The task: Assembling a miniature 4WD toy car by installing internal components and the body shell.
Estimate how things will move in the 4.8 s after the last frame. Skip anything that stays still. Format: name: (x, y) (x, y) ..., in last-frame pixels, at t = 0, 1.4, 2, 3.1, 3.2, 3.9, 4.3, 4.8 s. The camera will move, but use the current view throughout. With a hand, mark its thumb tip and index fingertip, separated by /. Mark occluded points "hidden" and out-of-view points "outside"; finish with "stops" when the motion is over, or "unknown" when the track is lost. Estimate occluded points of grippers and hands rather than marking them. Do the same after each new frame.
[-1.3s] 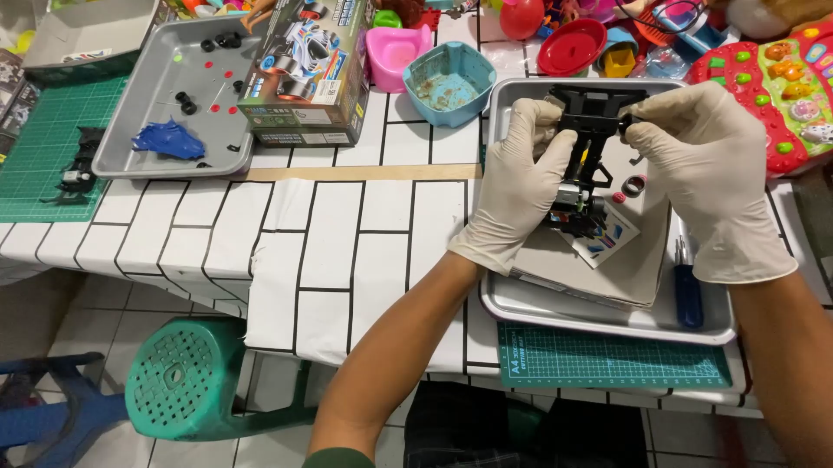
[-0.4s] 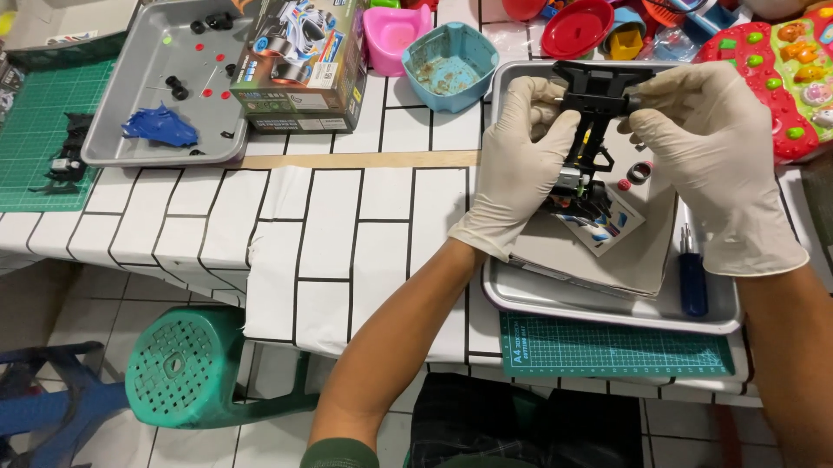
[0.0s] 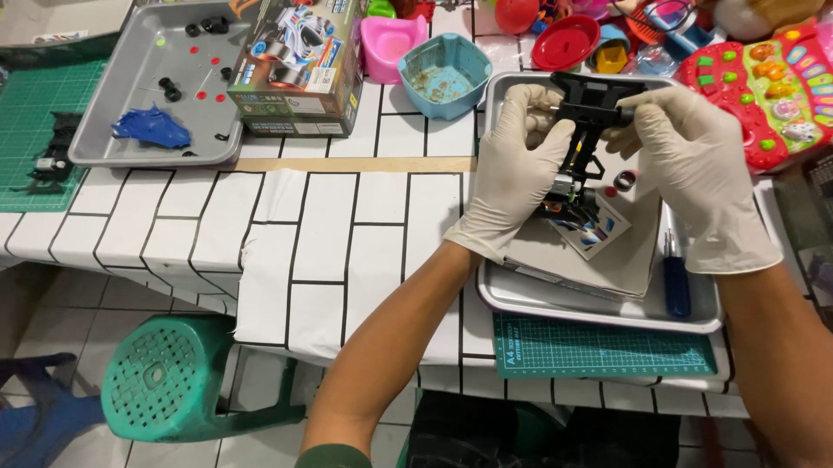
black toy car chassis: (582, 143) (568, 135) (591, 123) (540, 54) (540, 58) (575, 81) stops
black rubber tire: hidden hidden (547, 212) (537, 208) (549, 197) (600, 135) stops
left hand: (567, 124)/(557, 103) (554, 115)/(531, 87) (566, 114)/(550, 26) (545, 92)/(522, 50) (539, 99)/(524, 56) (569, 125)/(557, 70) (569, 124)/(554, 70) (577, 129)/(538, 71)
right hand: (637, 106)/(621, 107) (572, 184)/(558, 151) (640, 121)/(651, 77) (541, 219)/(533, 198) (553, 209)/(543, 194) (601, 149)/(594, 119) (600, 146)/(593, 119) (603, 144)/(599, 113)

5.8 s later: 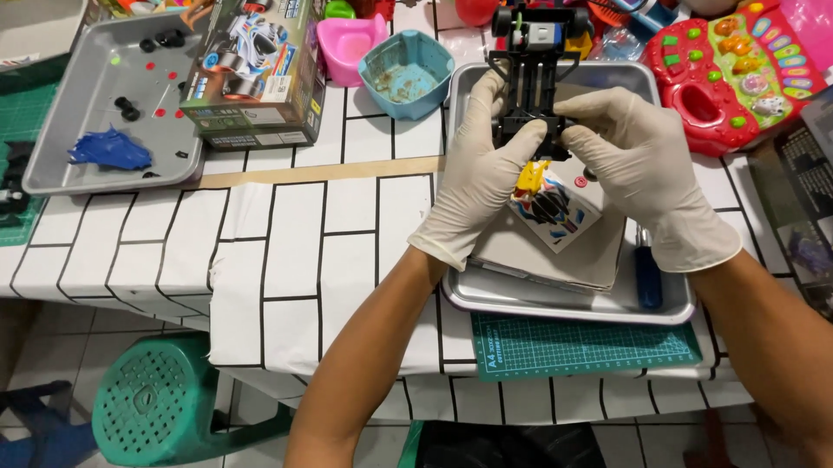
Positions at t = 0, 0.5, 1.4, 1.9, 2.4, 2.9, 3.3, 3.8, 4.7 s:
black toy car chassis: (531, 81) (533, 79) (461, 35) (520, 64) (510, 61) (508, 67) (517, 67) (518, 82) (552, 59)
black rubber tire: hidden hidden (500, 163) (560, 113) (560, 108) (555, 117) (554, 120) (547, 128) (618, 60)
left hand: (538, 123)/(510, 68) (538, 122)/(522, 73) (486, 80)/(449, 47) (531, 115)/(513, 78) (523, 106)/(496, 69) (526, 114)/(492, 70) (531, 117)/(502, 76) (525, 118)/(514, 84) (538, 144)/(525, 74)
right hand: (563, 134)/(563, 106) (561, 132)/(562, 108) (515, 184)/(511, 161) (556, 132)/(551, 93) (548, 123)/(549, 75) (546, 127)/(556, 84) (543, 130)/(552, 91) (546, 137)/(550, 106) (606, 93)/(605, 41)

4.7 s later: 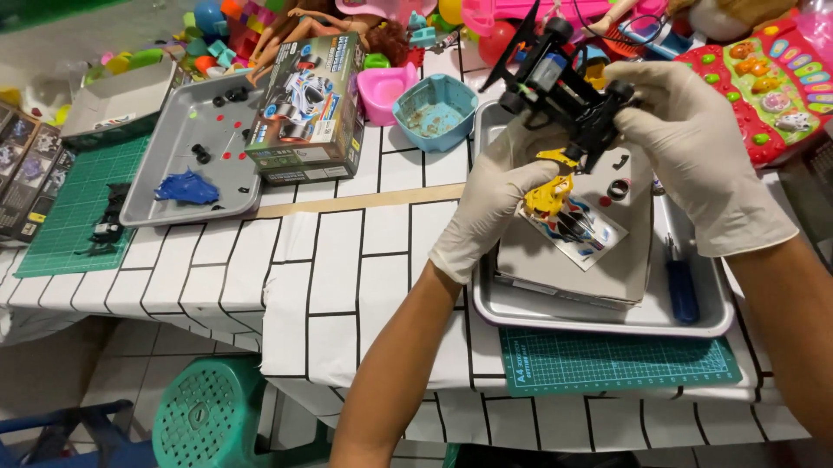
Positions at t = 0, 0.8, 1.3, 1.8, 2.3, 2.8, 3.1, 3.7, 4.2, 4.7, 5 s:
black toy car chassis: (565, 94) (546, 171) (544, 169) (550, 174) (553, 177) (550, 180) stops
black rubber tire: (617, 190) (617, 190) (580, 128) (585, 130) (583, 133) (577, 140) (575, 142) (570, 149) (576, 141) (577, 147) (582, 145)
black rubber tire: (621, 92) (513, 132) (510, 135) (513, 144) (510, 147) (507, 151) (507, 153) (508, 154) (508, 151) (512, 155) (514, 155)
left hand: (556, 168)/(542, 107) (538, 131)/(541, 123) (538, 131)/(533, 135) (548, 137)/(541, 120) (547, 135)/(549, 130) (538, 129)/(540, 149) (538, 131)/(541, 140) (542, 135)/(545, 147) (541, 132)/(540, 137) (544, 134)/(546, 127) (550, 133)/(548, 118)
right hand: (618, 120)/(613, 75) (606, 166)/(604, 151) (604, 145)/(589, 125) (592, 145)/(594, 111) (583, 149)/(584, 117) (582, 153)/(591, 125) (582, 157)/(585, 127) (573, 157)/(576, 133) (578, 159)/(595, 120) (586, 148)/(577, 142) (584, 151)/(577, 143)

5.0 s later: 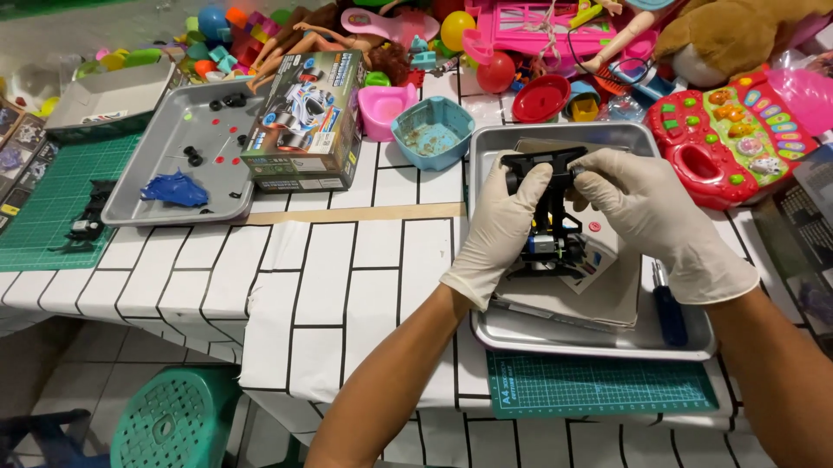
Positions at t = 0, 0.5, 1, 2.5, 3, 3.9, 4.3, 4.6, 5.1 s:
black toy car chassis: (547, 211) (551, 211) (579, 174) (537, 148) (562, 172) (559, 160) (570, 155) (574, 154) (563, 176)
black rubber tire: (577, 175) (571, 175) (613, 140) (568, 115) hidden hidden (612, 134) (617, 135) (605, 148)
black rubber tire: (512, 181) (515, 181) (545, 141) (504, 120) (548, 133) (544, 121) (553, 115) (556, 116) (535, 139)
left hand: (547, 162)/(544, 147) (553, 167)/(550, 158) (570, 194)/(572, 168) (533, 173)/(517, 142) (561, 195)/(551, 160) (550, 184)/(544, 146) (558, 183)/(550, 144) (561, 185)/(556, 146) (543, 167)/(553, 156)
right hand: (577, 181)/(571, 173) (575, 174)/(569, 179) (616, 135)/(606, 138) (597, 207)/(589, 205) (589, 158)/(589, 142) (588, 158)/(601, 136) (590, 158)/(602, 121) (592, 158)/(600, 125) (579, 176)/(590, 135)

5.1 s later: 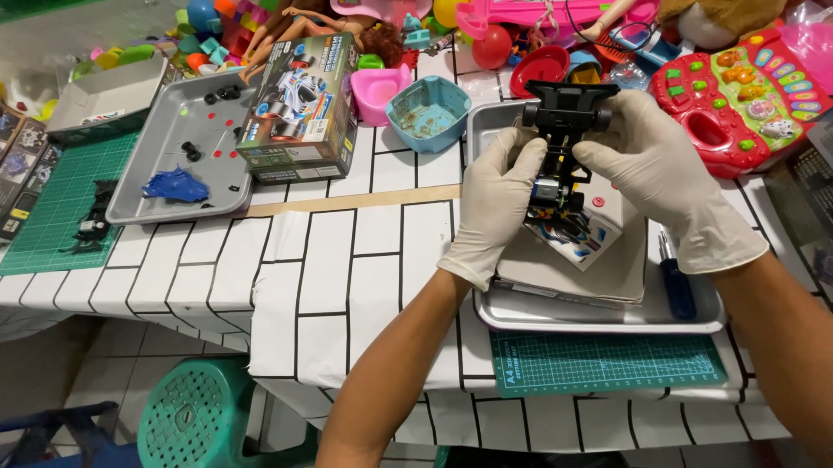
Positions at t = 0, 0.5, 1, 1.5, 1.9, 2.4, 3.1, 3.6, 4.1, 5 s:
black toy car chassis: (560, 151) (532, 140) (543, 143) (535, 139) (536, 140) (528, 139) (526, 130) (455, 113) (457, 117) (464, 120)
yellow car body shell: (550, 191) (550, 191) (550, 191) (550, 191) (550, 191) (550, 191) (550, 191) (550, 191) (548, 198) (532, 201)
black rubber tire: (603, 120) (558, 98) (573, 102) (562, 99) (563, 96) (552, 96) (552, 85) (453, 59) (465, 70) (471, 70)
black rubber tire: (530, 114) (492, 113) (506, 112) (497, 112) (500, 113) (492, 109) (488, 103) (411, 105) (416, 103) (423, 105)
left hand: (539, 142)/(549, 130) (524, 139)/(519, 121) (533, 151)/(532, 124) (522, 137)/(522, 121) (529, 150)/(527, 115) (520, 148)/(518, 119) (520, 142)/(510, 107) (459, 122)/(450, 124) (464, 119)/(450, 131) (474, 121)/(471, 120)
right hand: (576, 150)/(587, 107) (600, 175)/(596, 167) (617, 169)/(617, 184) (598, 175)/(595, 171) (619, 175)/(608, 186) (595, 201)/(588, 204) (599, 192)/(600, 192) (586, 176)/(584, 168) (574, 212)/(550, 182) (561, 223)/(567, 158)

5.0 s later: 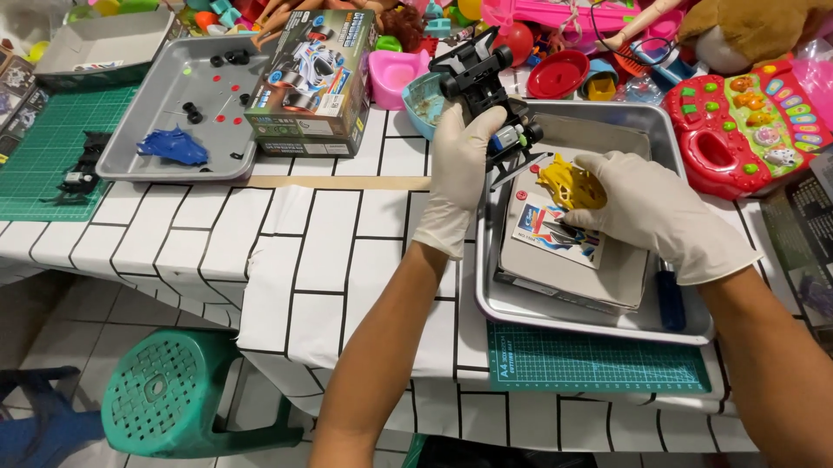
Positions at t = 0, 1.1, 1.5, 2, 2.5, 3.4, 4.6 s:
black toy car chassis: (488, 107) (556, 145) (557, 147) (551, 150) (541, 161) (480, 123) (488, 117)
yellow car body shell: (573, 183) (585, 132) (588, 133) (576, 134) (556, 138) (493, 107) (493, 105)
small yellow spoiler piece: hidden hidden hidden hidden hidden (551, 184) (564, 205)
left hand: (499, 109)/(494, 108) (566, 147)/(557, 98) (554, 159)/(560, 107) (589, 152)/(569, 117) (556, 136)/(556, 126) (508, 108)/(503, 102) (516, 109)/(514, 107)
right hand: (568, 223)/(579, 159) (586, 172)/(593, 102) (584, 173)/(591, 104) (579, 168)/(586, 107) (579, 171)/(578, 122) (574, 196)/(562, 181) (620, 180)/(611, 176)

